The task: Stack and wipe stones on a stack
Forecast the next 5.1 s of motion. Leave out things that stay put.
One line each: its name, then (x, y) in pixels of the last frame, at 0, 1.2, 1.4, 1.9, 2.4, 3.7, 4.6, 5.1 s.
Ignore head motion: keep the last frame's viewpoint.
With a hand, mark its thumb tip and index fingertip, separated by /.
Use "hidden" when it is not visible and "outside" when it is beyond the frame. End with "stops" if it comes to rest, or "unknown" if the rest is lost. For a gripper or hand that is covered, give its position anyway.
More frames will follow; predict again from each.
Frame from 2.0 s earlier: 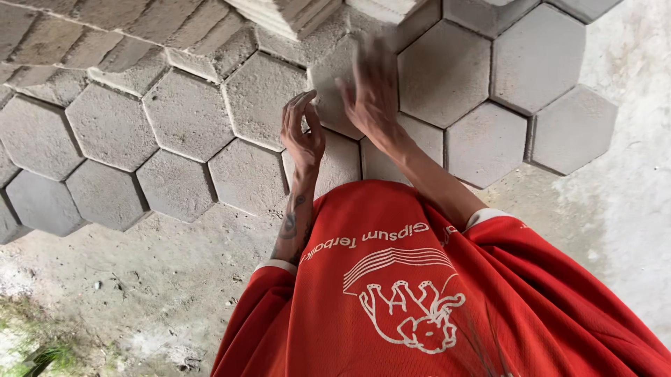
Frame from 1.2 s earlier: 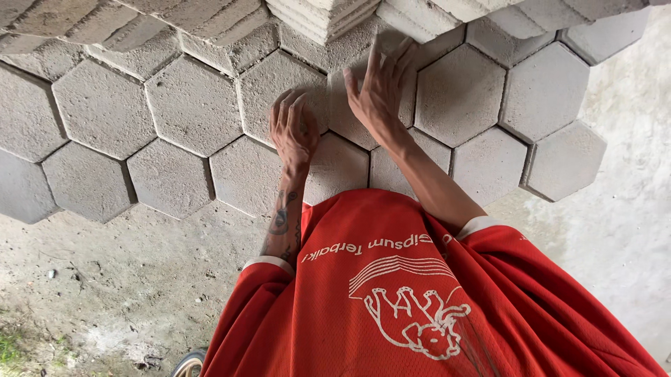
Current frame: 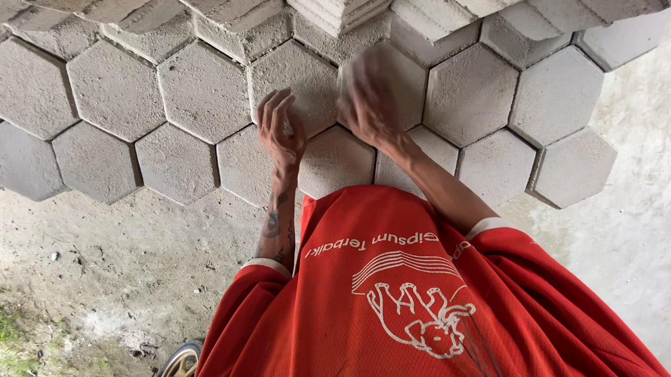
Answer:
left hand: (291, 106)/(293, 97) (283, 129)/(263, 99) (278, 135)/(258, 104) (237, 139)/(221, 102) (235, 136)/(220, 102) (190, 101)/(177, 74) (186, 97)/(175, 71) (228, 97)/(194, 59)
right hand: (340, 99)/(346, 65) (324, 128)/(334, 93) (315, 123)/(325, 92) (285, 133)/(326, 123) (282, 112)/(307, 95) (237, 68)/(252, 35) (229, 69)/(230, 39) (260, 82)/(265, 55)

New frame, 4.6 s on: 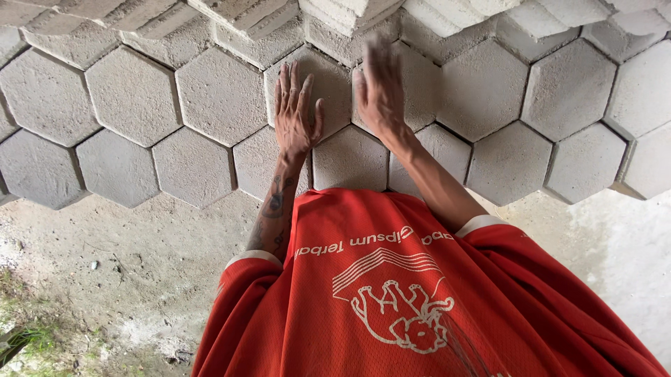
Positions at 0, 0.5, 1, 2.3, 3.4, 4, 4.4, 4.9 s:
left hand: (319, 99)/(311, 73) (346, 98)/(317, 62) (312, 104)/(302, 75) (313, 104)/(306, 79) (312, 110)/(305, 84) (295, 157)/(284, 133) (271, 150)/(267, 123) (244, 134)/(237, 107)
right hand: (359, 70)/(369, 40) (382, 82)/(396, 55) (355, 94)/(377, 61) (351, 128)/(366, 93) (344, 146)/(366, 107) (326, 157)/(344, 129) (309, 125)/(336, 110) (265, 137)/(280, 115)

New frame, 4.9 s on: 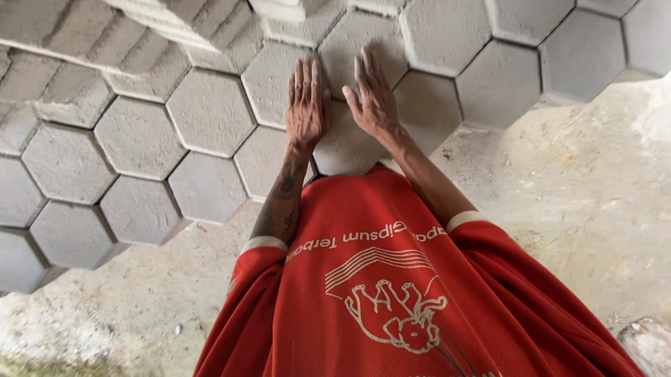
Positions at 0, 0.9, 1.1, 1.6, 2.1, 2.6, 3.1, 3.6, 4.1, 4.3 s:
left hand: (326, 91)/(316, 64) (274, 61)/(258, 33) (274, 61)/(260, 35) (274, 60)/(261, 35) (271, 59)/(260, 36) (273, 59)/(262, 36) (273, 58)/(262, 37) (277, 64)/(271, 40) (265, 67)/(256, 43) (247, 73)/(236, 50)
right hand: (345, 89)/(356, 58) (324, 7)/outside (334, 4)/outside (329, 29)/(327, 1) (327, 12)/outside (313, 7)/outside (317, 19)/outside (325, 43)/(342, 12) (308, 28)/outside (284, 55)/(289, 24)

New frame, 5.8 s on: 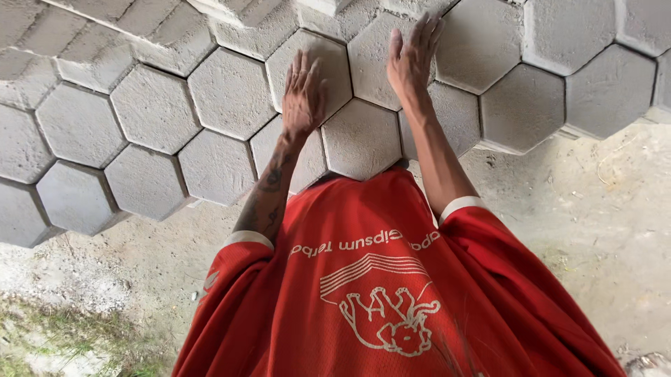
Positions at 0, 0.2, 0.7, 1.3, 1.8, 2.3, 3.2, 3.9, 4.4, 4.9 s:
left hand: (323, 82)/(319, 58) (316, 77)/(313, 55) (302, 71)/(300, 44) (299, 73)/(299, 43) (297, 72)/(301, 44) (296, 67)/(301, 43) (230, 111)/(217, 92) (245, 178)/(237, 160) (259, 197)/(248, 180) (197, 171)/(195, 150)
right hand: (397, 29)/(429, 11) (374, 14)/outside (339, 22)/outside (368, 22)/outside (356, 14)/outside (357, 7)/outside (293, 92)/(295, 60) (275, 156)/(276, 126) (292, 165)/(299, 135) (234, 178)/(221, 159)

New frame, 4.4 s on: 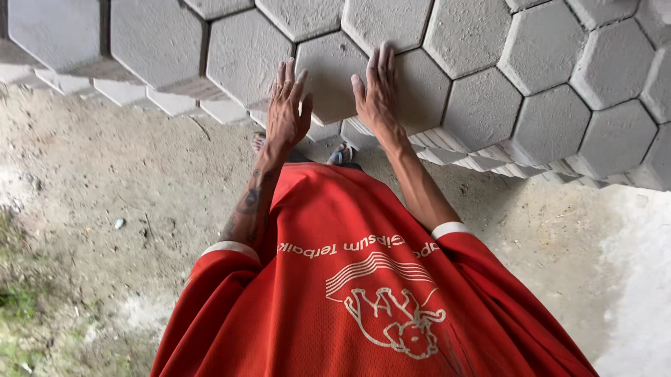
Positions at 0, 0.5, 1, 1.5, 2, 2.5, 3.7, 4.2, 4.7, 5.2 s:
left hand: (309, 94)/(306, 71) (252, 35)/(259, 11) (338, 22)/outside outside outside outside outside outside outside outside
right hand: (356, 77)/(377, 48) (289, 64)/(288, 33) (358, 37)/(374, 4) (457, 3)/outside outside outside (345, 7)/outside (337, 5)/outside outside outside

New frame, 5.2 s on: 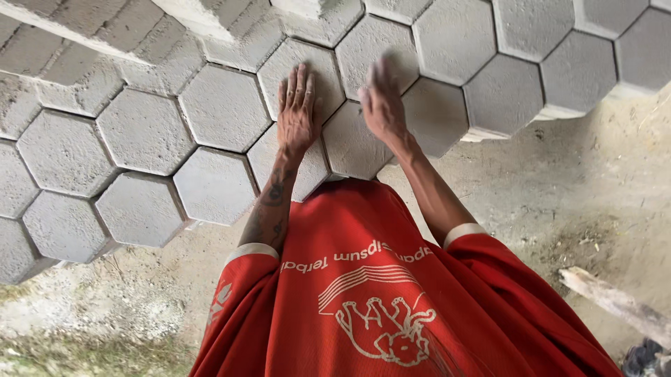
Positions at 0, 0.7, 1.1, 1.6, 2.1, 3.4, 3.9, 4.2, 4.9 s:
left hand: (318, 99)/(312, 73) (291, 70)/(279, 46) (294, 69)/(279, 42) (292, 71)/(281, 48) (293, 81)/(282, 60) (249, 95)/(240, 75) (290, 113)/(281, 87) (282, 96)/(252, 66) (253, 60)/(231, 39)
right hand: (364, 88)/(372, 61) (343, 11)/outside (331, 24)/outside (332, 72)/(341, 29) (357, 97)/(356, 105) (289, 90)/(297, 52) (311, 45)/(307, 23) (319, 63)/(321, 39) (324, 51)/(318, 34)

